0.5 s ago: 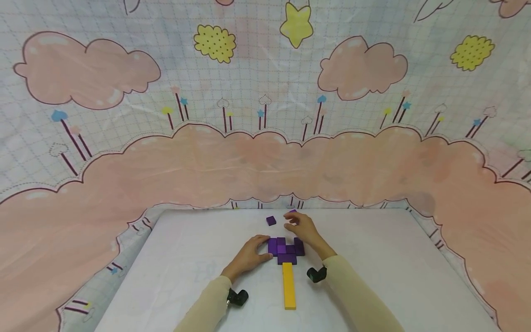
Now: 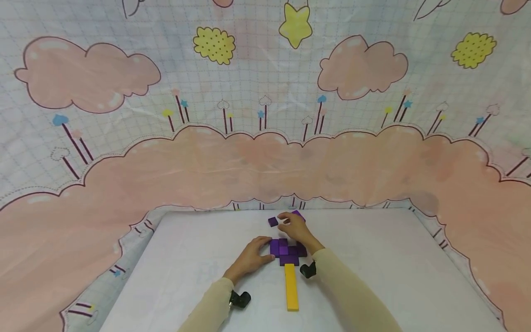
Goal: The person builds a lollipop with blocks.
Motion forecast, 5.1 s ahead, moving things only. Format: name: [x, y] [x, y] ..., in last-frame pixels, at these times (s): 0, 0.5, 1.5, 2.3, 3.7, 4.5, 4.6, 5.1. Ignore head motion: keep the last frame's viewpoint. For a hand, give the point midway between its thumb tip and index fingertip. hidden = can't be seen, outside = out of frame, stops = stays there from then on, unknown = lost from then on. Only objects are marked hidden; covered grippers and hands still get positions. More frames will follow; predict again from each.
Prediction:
small dark purple square block: [273, 222] [273, 222] [272, 223] [273, 223] [280, 227] [288, 233] [289, 234] [293, 237]
right hand: [272, 222] [269, 223] [268, 223] [269, 223] [276, 226] [284, 233] [284, 233] [289, 236]

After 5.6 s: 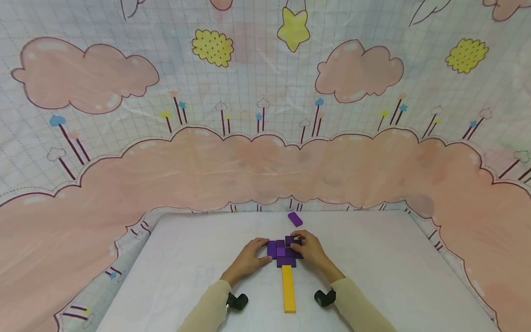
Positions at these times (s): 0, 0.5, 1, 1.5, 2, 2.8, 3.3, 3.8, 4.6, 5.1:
right hand: [286, 240] [285, 241] [285, 242] [285, 242] [287, 239] [295, 224] stops

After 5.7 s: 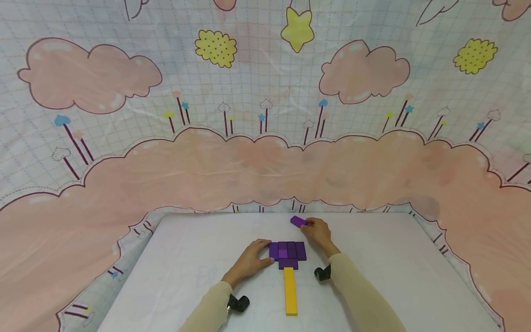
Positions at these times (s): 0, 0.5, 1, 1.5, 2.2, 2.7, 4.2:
bright purple rectangular block: [299, 222] [298, 222] [294, 226] [291, 229] [289, 233] [287, 236] [286, 237]
right hand: [299, 224] [299, 224] [296, 228] [293, 230] [290, 232] stops

